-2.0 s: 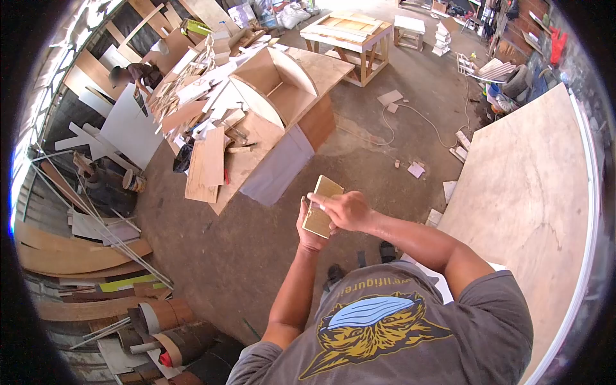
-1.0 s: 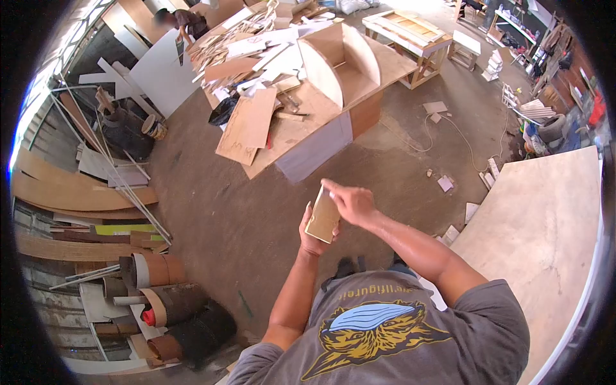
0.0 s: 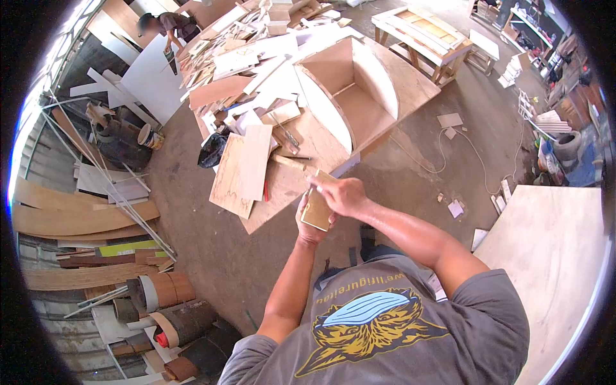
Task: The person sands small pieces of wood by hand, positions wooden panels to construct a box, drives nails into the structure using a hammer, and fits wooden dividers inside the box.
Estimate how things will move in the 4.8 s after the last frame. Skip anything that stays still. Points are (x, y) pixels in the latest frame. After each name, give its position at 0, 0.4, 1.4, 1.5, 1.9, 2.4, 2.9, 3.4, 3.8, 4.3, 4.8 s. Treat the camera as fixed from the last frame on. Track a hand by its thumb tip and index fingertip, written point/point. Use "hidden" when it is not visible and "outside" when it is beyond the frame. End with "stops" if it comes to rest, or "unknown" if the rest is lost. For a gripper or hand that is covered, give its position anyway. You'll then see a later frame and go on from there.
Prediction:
small yellowish sanding block: (318, 204) (319, 172) (309, 141) stops
thin rectangular plywood strip: (255, 162) (255, 162) (255, 162) (258, 158) (278, 153) (275, 134) (276, 126) (279, 116) stops
square grained plywood panel: (229, 178) (229, 178) (229, 178) (229, 178) (242, 177) (208, 157) (271, 106) (380, 93) (355, 95) (347, 88) (352, 89)
left hand: (300, 194)/(321, 186) (305, 169)/(314, 167) (244, 145)/(244, 147) (229, 151)/(223, 153) (226, 165)/(219, 174) (184, 159)/(187, 177) (237, 123)/(249, 126) (372, 107)/(362, 113) (365, 108)/(370, 115) (363, 107)/(366, 112) (370, 135)/(368, 144)
right hand: (323, 187)/(314, 176) (321, 162)/(325, 161) (275, 128)/(283, 121) (265, 128)/(272, 129) (291, 119)/(293, 124) (281, 111)/(288, 107) (296, 107)/(297, 100) (397, 92)/(400, 81) (365, 94)/(365, 87) (356, 90)/(355, 81) (358, 89)/(356, 81)

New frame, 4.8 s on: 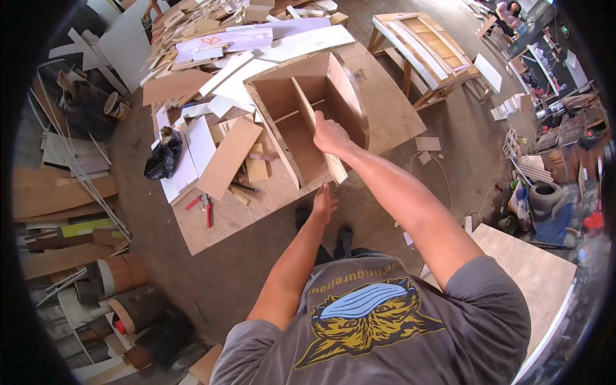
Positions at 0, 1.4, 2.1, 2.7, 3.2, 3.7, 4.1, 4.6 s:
square grained plywood panel: (316, 127) (304, 109) (306, 110) (308, 111) (319, 119) (400, 81) (396, 102) (378, 111)
wooden box with curved sides: (306, 117) (306, 117) (306, 117) (306, 117) (306, 117) (313, 115) (302, 114) (295, 126)
left hand: (326, 182)/(324, 185) (286, 70)/(275, 62) (282, 71)/(276, 62) (282, 72)/(276, 63) (284, 73)/(273, 63) (282, 74)/(264, 62) (275, 94)/(247, 93) (277, 123)/(262, 114)
right hand: (321, 133)/(321, 120) (310, 133)/(312, 114) (311, 134)/(315, 113) (314, 136)/(315, 116) (328, 129)/(329, 115) (436, 90)/(435, 85) (417, 91)/(421, 101) (394, 101)/(400, 101)

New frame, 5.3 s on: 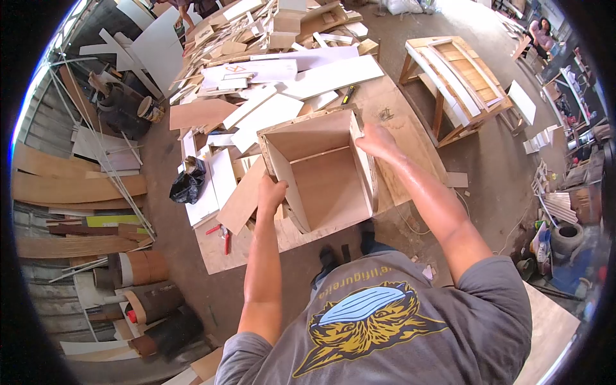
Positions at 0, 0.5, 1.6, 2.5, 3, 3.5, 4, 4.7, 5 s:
wooden box with curved sides: (321, 168) (319, 162) (352, 166) (335, 170) (322, 164) (326, 159) (336, 162) (330, 183) (336, 188)
left hand: (284, 182)/(277, 169) (286, 193)/(276, 176) (295, 205)/(311, 200) (313, 212)/(304, 206) (307, 201)/(301, 202) (303, 209)/(302, 212) (331, 221)/(332, 225) (321, 226)/(327, 225) (341, 234)/(347, 242)
right hand: (361, 142)/(365, 136) (373, 153)/(386, 153) (382, 188)/(390, 177) (380, 181)/(392, 180) (374, 156)/(387, 160) (364, 126)/(375, 125) (328, 118)/(333, 114) (297, 174)/(293, 155) (299, 196)/(289, 179)

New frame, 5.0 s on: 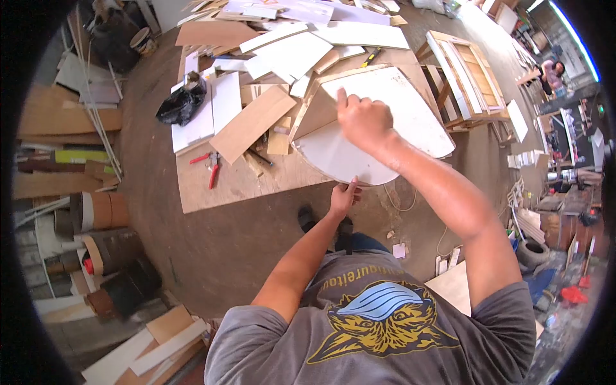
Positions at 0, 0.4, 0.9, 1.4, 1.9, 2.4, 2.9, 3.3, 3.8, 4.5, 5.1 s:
wooden box with curved sides: (366, 125) (360, 124) (352, 119) (361, 130) (373, 150) (367, 148) (376, 150) (397, 135) (391, 126) (365, 117) (372, 112)
left hand: (355, 178)/(358, 189) (320, 173)/(314, 157) (289, 158)/(285, 138) (278, 146)/(269, 125) (304, 125)/(300, 107) (404, 181)/(437, 161) (414, 177)/(440, 163) (407, 124)/(430, 110) (378, 73)/(402, 58) (371, 63)/(385, 53) (387, 66)/(385, 52)
right hand: (351, 110)/(345, 89) (358, 103)/(350, 78) (321, 117)/(313, 96) (296, 138)/(296, 127) (354, 209)/(361, 202) (383, 172)/(380, 175) (382, 171)/(381, 174) (384, 158)/(387, 156) (394, 166)/(400, 158) (409, 145)/(409, 148) (410, 150)/(420, 124)

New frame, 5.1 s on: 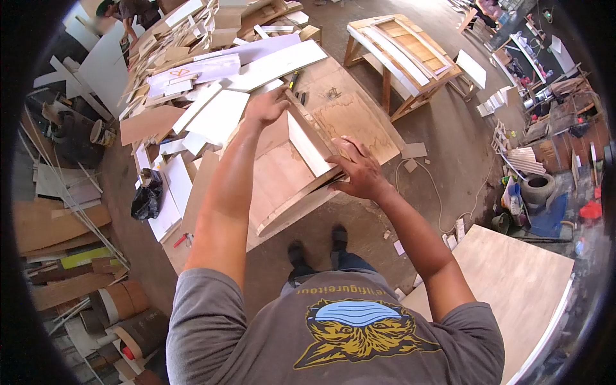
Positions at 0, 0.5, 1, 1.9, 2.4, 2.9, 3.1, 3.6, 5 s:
left hand: (287, 105)/(283, 88) (294, 106)/(289, 82) (344, 182)/(331, 177) (346, 186)/(334, 180) (348, 184)/(334, 180) (345, 182)/(333, 179) (349, 181)/(333, 180) (352, 178)/(333, 184) (349, 179)/(330, 185)
right hand: (331, 186)/(330, 158) (339, 183)/(340, 169) (346, 182)/(339, 163) (315, 145)/(317, 132) (313, 143)/(313, 129) (312, 142)/(314, 128) (310, 142)/(308, 130) (305, 145)/(303, 141) (292, 115)/(293, 97)

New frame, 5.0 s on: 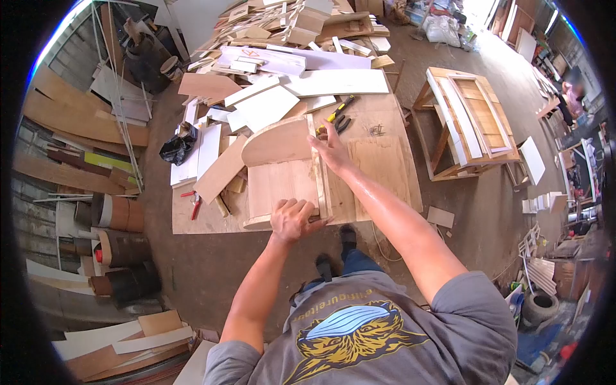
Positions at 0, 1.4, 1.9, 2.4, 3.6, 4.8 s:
wooden box with curved sides: (284, 173) (295, 182) (295, 182) (295, 182) (295, 182) (291, 178)
left hand: (328, 218)/(308, 214) (344, 139)/(333, 131) (369, 112)/(355, 110) (370, 112)/(356, 110) (364, 111)/(353, 109) (305, 237)/(295, 218)
right hand: (309, 138)/(322, 120) (366, 135)/(367, 134) (375, 136)/(376, 135) (370, 133)/(372, 131) (376, 127)/(377, 125) (313, 181)/(318, 178)

